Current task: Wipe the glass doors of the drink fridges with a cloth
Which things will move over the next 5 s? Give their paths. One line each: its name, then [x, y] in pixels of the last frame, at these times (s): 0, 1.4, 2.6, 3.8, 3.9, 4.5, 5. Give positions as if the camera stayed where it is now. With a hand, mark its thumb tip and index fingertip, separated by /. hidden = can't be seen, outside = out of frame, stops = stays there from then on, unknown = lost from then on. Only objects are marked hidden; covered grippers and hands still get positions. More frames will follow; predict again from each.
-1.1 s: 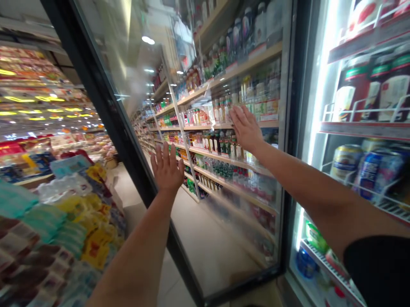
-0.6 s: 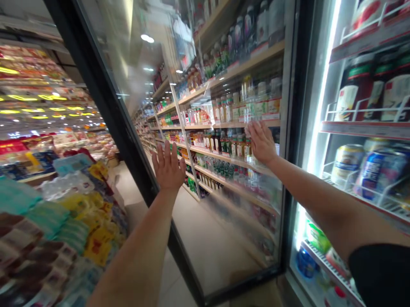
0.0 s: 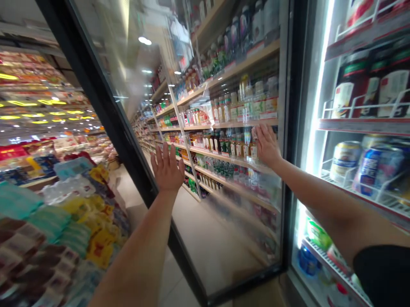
small pale patterned cloth: [261, 136] [218, 155] [224, 141] [266, 126] [269, 107] [204, 96] [202, 144]
right hand: [257, 142]/[254, 129] [220, 164]/[208, 157] [222, 151]/[212, 139] [260, 132]/[259, 119] [262, 112]/[264, 98] [205, 108]/[192, 92] [207, 149]/[191, 141]

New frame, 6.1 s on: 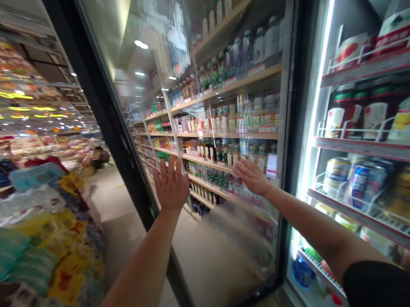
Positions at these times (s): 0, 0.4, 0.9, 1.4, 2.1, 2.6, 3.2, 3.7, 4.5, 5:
small pale patterned cloth: [242, 170] [250, 181] [273, 159] [268, 127] [241, 134] [224, 129] [215, 141] [196, 176] [176, 173] [171, 162]
left hand: [187, 174]/[179, 159] [187, 175]/[180, 159] [187, 174]/[179, 159] [187, 174]/[180, 159] [188, 178]/[180, 162] [189, 179]/[182, 163] [188, 181]/[181, 164] [198, 190]/[201, 180] [192, 184]/[182, 168] [186, 172]/[178, 157]
right hand: [243, 176]/[233, 170] [252, 184]/[242, 176] [270, 161]/[274, 147] [263, 134]/[266, 120] [240, 137]/[233, 122] [225, 138]/[213, 124] [214, 152]/[203, 135] [227, 173]/[221, 155] [238, 166]/[233, 152] [238, 166]/[234, 151]

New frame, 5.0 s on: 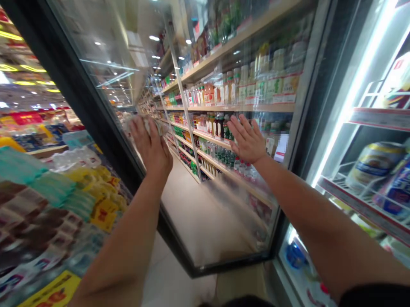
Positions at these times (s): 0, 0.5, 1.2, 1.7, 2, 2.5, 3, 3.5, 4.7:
small pale patterned cloth: [146, 129] [148, 143] [190, 186] [211, 186] [197, 158] [197, 158] [169, 176] [158, 180] [184, 136]
left hand: [165, 142]/[155, 124] [163, 157]/[154, 141] [189, 192]/[195, 179] [208, 191]/[220, 183] [203, 174]/[213, 162] [203, 175]/[214, 164] [176, 190]/[179, 174] [171, 189]/[165, 176] [190, 147]/[197, 133]

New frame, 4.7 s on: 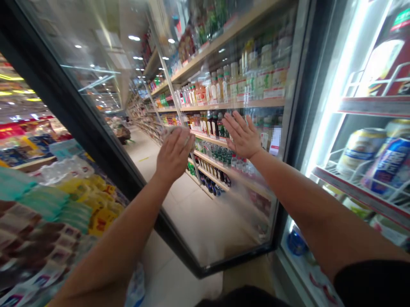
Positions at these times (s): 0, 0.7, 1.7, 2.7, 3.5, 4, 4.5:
small pale patterned cloth: [179, 136] [149, 87] [208, 114] [214, 138] [215, 94] [242, 80] [248, 108]
left hand: [186, 147]/[191, 133] [176, 112]/[176, 89] [209, 126]/[221, 113] [179, 115]/[171, 87] [179, 115]/[169, 88] [178, 115]/[169, 88] [171, 117]/[160, 89]
right hand: [227, 138]/[221, 119] [226, 138]/[220, 120] [224, 140]/[225, 115] [223, 149]/[210, 141] [217, 110]/[208, 89] [230, 93]/[238, 68] [250, 127]/[242, 108]

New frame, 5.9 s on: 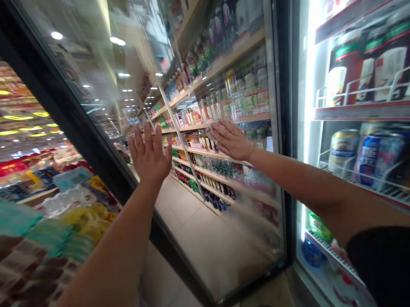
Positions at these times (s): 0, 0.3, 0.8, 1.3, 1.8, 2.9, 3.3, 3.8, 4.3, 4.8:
small pale patterned cloth: [218, 132] [210, 127] [201, 135] [202, 133] [208, 120] [199, 135] [199, 142] [219, 133] [234, 136] [247, 152]
right hand: [218, 141]/[207, 128] [218, 133]/[199, 125] [210, 139]/[189, 131] [212, 140]/[192, 135] [217, 135]/[199, 126] [208, 142]/[191, 139] [208, 147]/[192, 146] [227, 146]/[212, 142] [240, 149]/[227, 143] [249, 162]/[236, 158]

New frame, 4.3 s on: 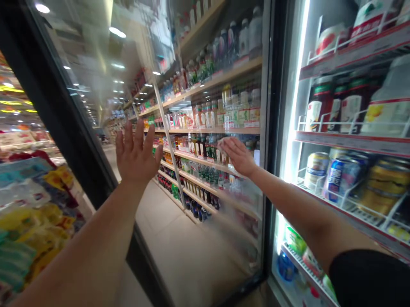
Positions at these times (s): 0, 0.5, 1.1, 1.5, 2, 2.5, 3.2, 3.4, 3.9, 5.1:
small pale patterned cloth: [227, 146] [236, 162] [240, 141] [220, 134] [207, 137] [191, 130] [184, 118] [182, 123] [171, 122] [179, 117]
left hand: [164, 148]/[154, 125] [164, 148]/[154, 126] [163, 149]/[153, 127] [163, 148]/[154, 127] [163, 148]/[154, 127] [164, 148]/[155, 127] [161, 153]/[150, 132] [159, 169]/[147, 148] [157, 172]/[146, 152] [159, 172]/[151, 152]
right hand: [231, 159]/[219, 151] [238, 172]/[226, 167] [238, 144]/[234, 128] [221, 137]/[211, 122] [211, 143]/[197, 129] [198, 142]/[180, 128] [191, 129]/[171, 108] [192, 141]/[171, 126] [183, 135]/[161, 119] [184, 134]/[170, 119]

